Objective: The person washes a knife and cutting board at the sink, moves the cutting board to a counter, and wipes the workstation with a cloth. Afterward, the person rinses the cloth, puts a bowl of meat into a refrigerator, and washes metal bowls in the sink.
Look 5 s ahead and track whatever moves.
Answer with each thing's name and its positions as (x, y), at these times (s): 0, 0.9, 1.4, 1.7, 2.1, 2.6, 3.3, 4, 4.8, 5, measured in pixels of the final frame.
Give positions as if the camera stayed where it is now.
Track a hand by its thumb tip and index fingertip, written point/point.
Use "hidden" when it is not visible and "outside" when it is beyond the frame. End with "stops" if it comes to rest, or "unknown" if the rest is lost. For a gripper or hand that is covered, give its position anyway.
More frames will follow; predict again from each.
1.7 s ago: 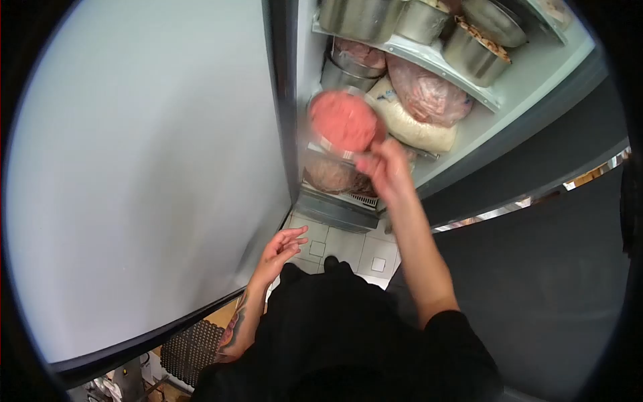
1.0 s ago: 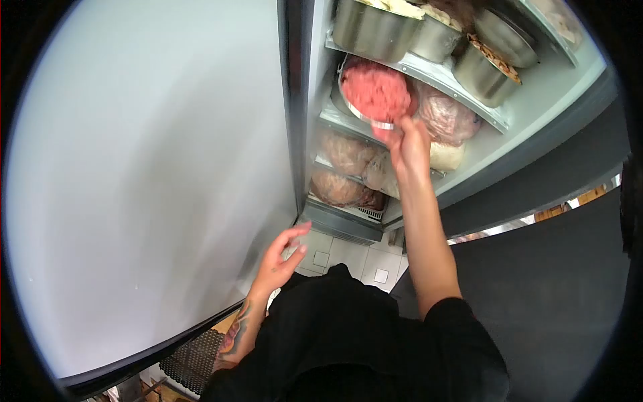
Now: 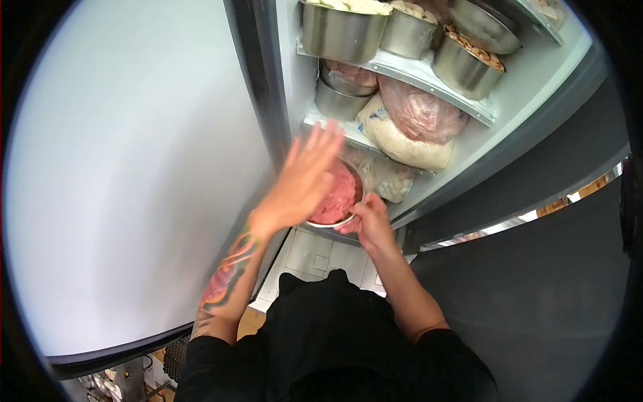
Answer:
metal bowl of minced meat: (335, 194) (349, 73) (350, 74) (348, 77) (381, 158) (373, 215) (382, 204) (377, 111) (358, 75) (354, 76)
left hand: (332, 177)/(335, 131) (248, 281)/(249, 256) (289, 263)/(286, 236) (303, 235)/(301, 209) (337, 124)/(323, 99) (362, 70)/(355, 59) (359, 83)/(356, 63) (348, 75)/(344, 61) (345, 85)/(339, 72) (347, 77)/(339, 65)
right hand: (353, 201)/(358, 198) (377, 78)/(376, 78) (367, 88)/(387, 77) (362, 90)/(373, 87) (402, 186)/(409, 184) (389, 243)/(396, 235) (398, 234)/(405, 226) (395, 138)/(405, 135) (366, 78)/(381, 77) (374, 63)/(402, 60)

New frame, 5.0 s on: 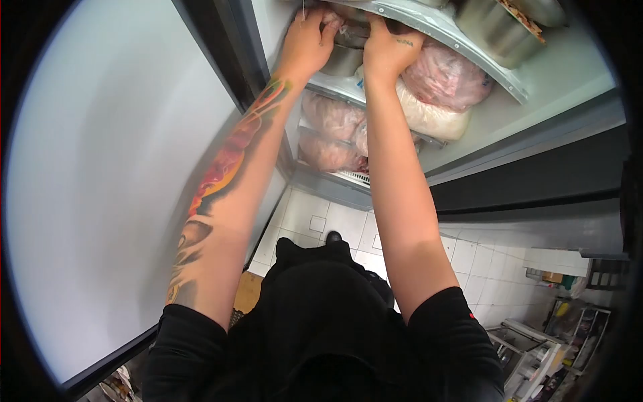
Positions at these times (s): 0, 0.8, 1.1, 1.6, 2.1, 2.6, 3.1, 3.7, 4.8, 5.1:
refrigerator door: (121, 191) (121, 191) (121, 191) (188, 205) (330, 321) (366, 217) (419, 195) hidden hidden hidden
left hand: (342, 25)/(332, 11) (274, 250)/(270, 241) (212, 317)/(199, 313) (230, 299)/(219, 284) (291, 315)/(281, 294) (354, 248)/(348, 235) (405, 231)/(402, 209) (499, 284)/(500, 291) (481, 329)/(480, 327) (505, 370)/(504, 371)
right hand: (378, 6)/(415, 6) (363, 207)/(363, 197) (395, 272)/(403, 280) (412, 265)/(410, 262) (371, 358)/(369, 358) (433, 338)/(431, 335) (415, 356)/(412, 355) (404, 359)/(400, 357) (432, 396)/(429, 396) (425, 389)/(424, 390)

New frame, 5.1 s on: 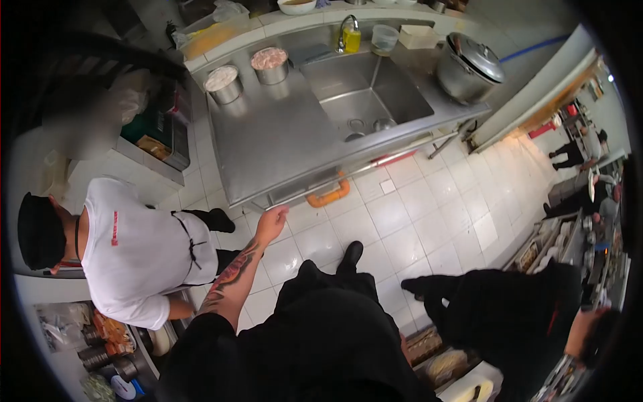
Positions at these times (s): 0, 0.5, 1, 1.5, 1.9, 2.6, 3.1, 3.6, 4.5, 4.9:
left hand: (283, 212)/(287, 206) (275, 166)/(253, 157) (258, 94)/(242, 91) (253, 89)/(237, 93) (267, 98)/(267, 94) (344, 77)/(345, 78) (347, 51)/(352, 51) (325, 96)/(327, 92) stops
right hand: (389, 331)/(392, 324) (443, 210)/(445, 206) (439, 206)/(438, 202) (436, 173)/(436, 175) (421, 129)/(420, 129) (347, 55)/(343, 51) (347, 46)/(348, 53) (351, 44)/(346, 44) (354, 133)/(356, 134) (354, 129)/(354, 129)

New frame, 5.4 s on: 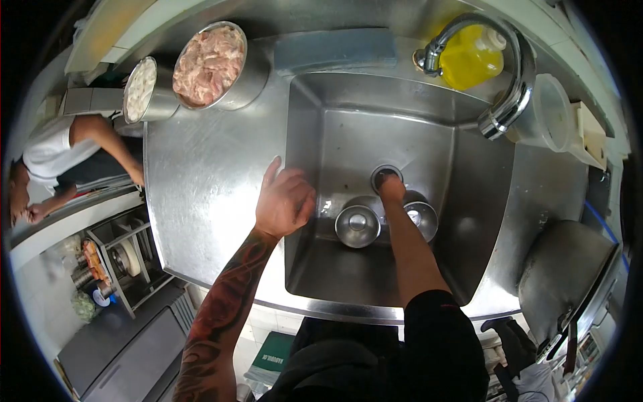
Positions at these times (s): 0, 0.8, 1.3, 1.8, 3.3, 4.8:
right hand: (385, 176)/(386, 177) (385, 177)/(383, 175) (385, 178)/(382, 174) (394, 188)/(394, 186) (384, 178)/(385, 176) (386, 178)/(387, 178)

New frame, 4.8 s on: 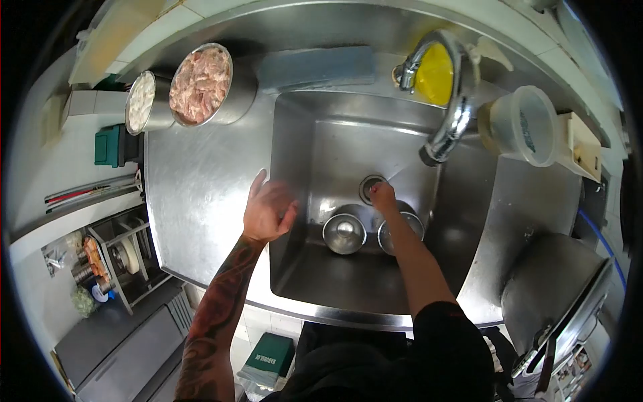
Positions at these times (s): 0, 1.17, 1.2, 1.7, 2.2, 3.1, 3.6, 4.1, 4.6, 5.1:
curved chrome faucet: (457, 65) (457, 65) (457, 65) (457, 65) (457, 65) (420, 72) (433, 78) stops
left hand: (295, 202)/(293, 199) (294, 209)/(291, 204) (294, 210)/(292, 205) (410, 154)/(409, 144) (432, 165)/(423, 155) (395, 92)/(402, 89) (408, 271)/(423, 270) outside (367, 308)/(363, 295) (369, 329)/(374, 310)
right hand: (374, 188)/(374, 188) (374, 142)/(372, 117) (367, 152)/(355, 127) (410, 146)/(400, 147) (404, 148)/(397, 141) (388, 203)/(386, 181) (383, 246)/(388, 234) outside (408, 353)/(409, 351) (375, 362)/(378, 358)

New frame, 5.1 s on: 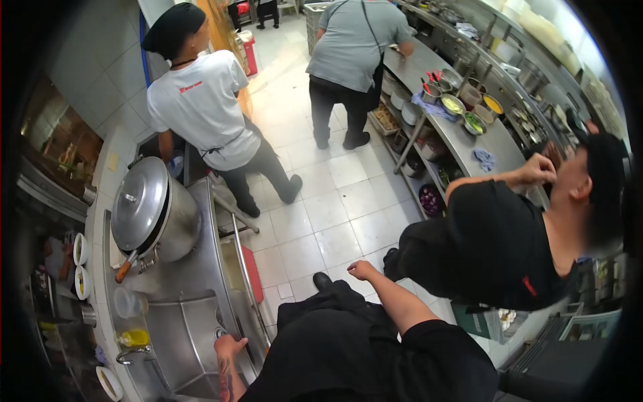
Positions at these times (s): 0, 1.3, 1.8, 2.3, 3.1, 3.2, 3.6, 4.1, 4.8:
left hand: (247, 338)/(233, 340) (314, 375)/(311, 359) (403, 371)/(404, 361) unknown
right hand: (350, 270)/(349, 268) outside outside unknown

